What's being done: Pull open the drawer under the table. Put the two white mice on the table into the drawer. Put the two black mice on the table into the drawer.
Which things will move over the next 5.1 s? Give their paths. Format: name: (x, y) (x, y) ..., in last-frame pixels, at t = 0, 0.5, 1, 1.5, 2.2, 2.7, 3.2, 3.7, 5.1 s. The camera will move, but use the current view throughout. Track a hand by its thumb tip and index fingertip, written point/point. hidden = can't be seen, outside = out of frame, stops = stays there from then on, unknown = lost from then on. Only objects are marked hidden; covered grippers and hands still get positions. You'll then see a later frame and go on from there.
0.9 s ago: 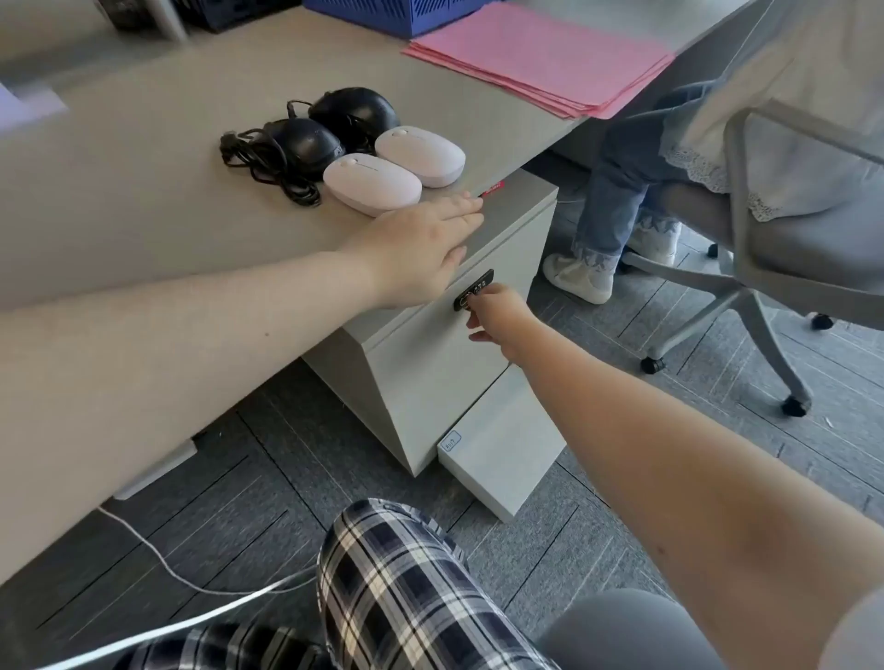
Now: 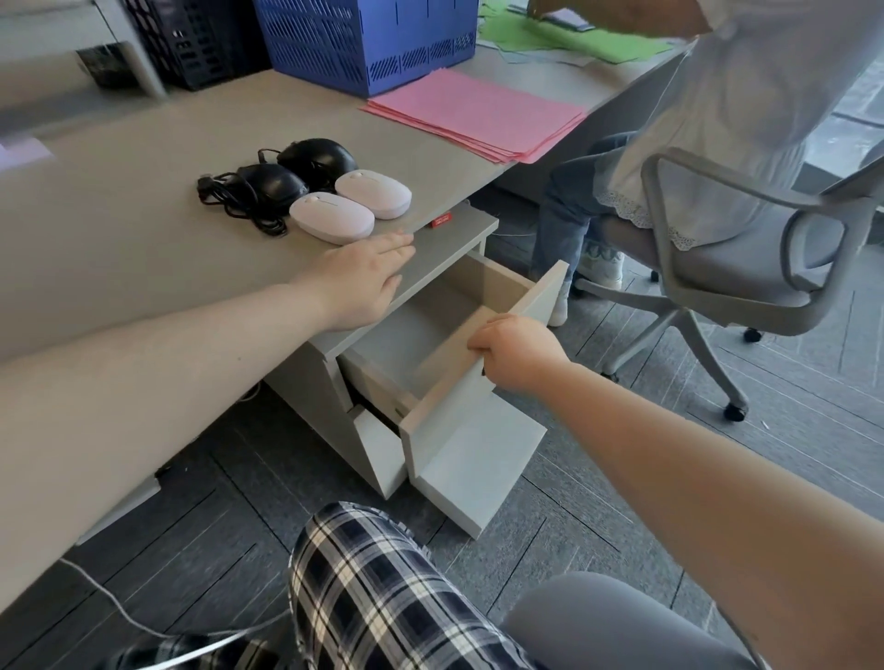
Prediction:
light wooden drawer: (453, 352) (481, 387) (504, 404) (515, 420) stops
white wireless mouse: (331, 217) (331, 217) (331, 217) (331, 217) (339, 214) (418, 240) (467, 349) hidden (441, 366)
white wireless mouse: (373, 192) (373, 192) (373, 192) (373, 192) (368, 186) (467, 210) (493, 306) (464, 337) (465, 342)
left hand: (393, 274)/(408, 242) (396, 275)/(407, 242) (393, 277)/(405, 243) (369, 236)/(365, 241) (387, 227)/(318, 186) (455, 255)/(384, 208) (494, 360)/(434, 322) (479, 382)/(422, 336) (324, 188)/(262, 168)
right hand: (493, 351)/(475, 353) (557, 372)/(568, 387) (591, 405)/(597, 417) (492, 289)/(490, 307) (353, 196)/(380, 155) (458, 227)/(479, 180) (488, 323)/(498, 288) (457, 358)/(470, 322) (360, 179)/(377, 160)

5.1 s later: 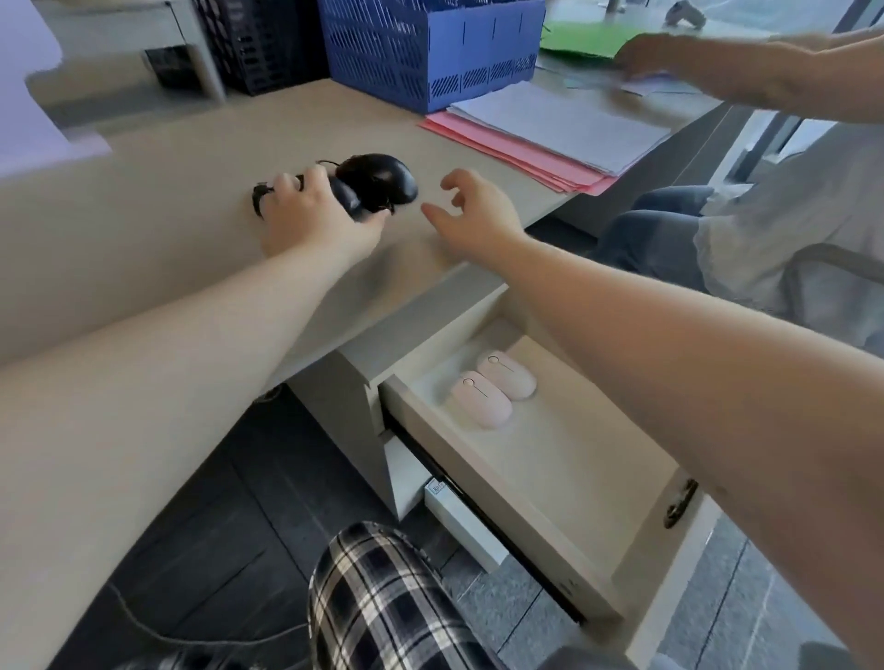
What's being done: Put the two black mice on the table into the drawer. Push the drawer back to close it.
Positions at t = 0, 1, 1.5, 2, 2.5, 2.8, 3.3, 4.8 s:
light wooden drawer: (552, 470) (552, 470) (552, 470) (552, 470) (552, 470) (552, 470) (552, 470) (476, 367)
black wired mouse: (329, 199) (368, 211) (395, 237) (548, 330) (554, 450) (553, 468) (556, 465) (415, 375)
black wired mouse: (377, 180) (406, 187) (436, 208) (569, 302) (555, 396) (570, 416) (567, 415) (464, 333)
left hand: (387, 209)/(324, 183) (419, 231)/(361, 187) (454, 275)/(387, 231) (595, 382)/(526, 314) (592, 486)/(533, 420) (601, 504)/(533, 431) (603, 504)/(528, 423) (447, 240)/(425, 213)
right hand: (424, 203)/(441, 182) (400, 193)/(427, 149) (436, 216)/(461, 185) (568, 319)/(575, 310) (552, 414)/(570, 405) (573, 444)/(586, 411) (564, 440)/(582, 405) (531, 333)/(505, 342)

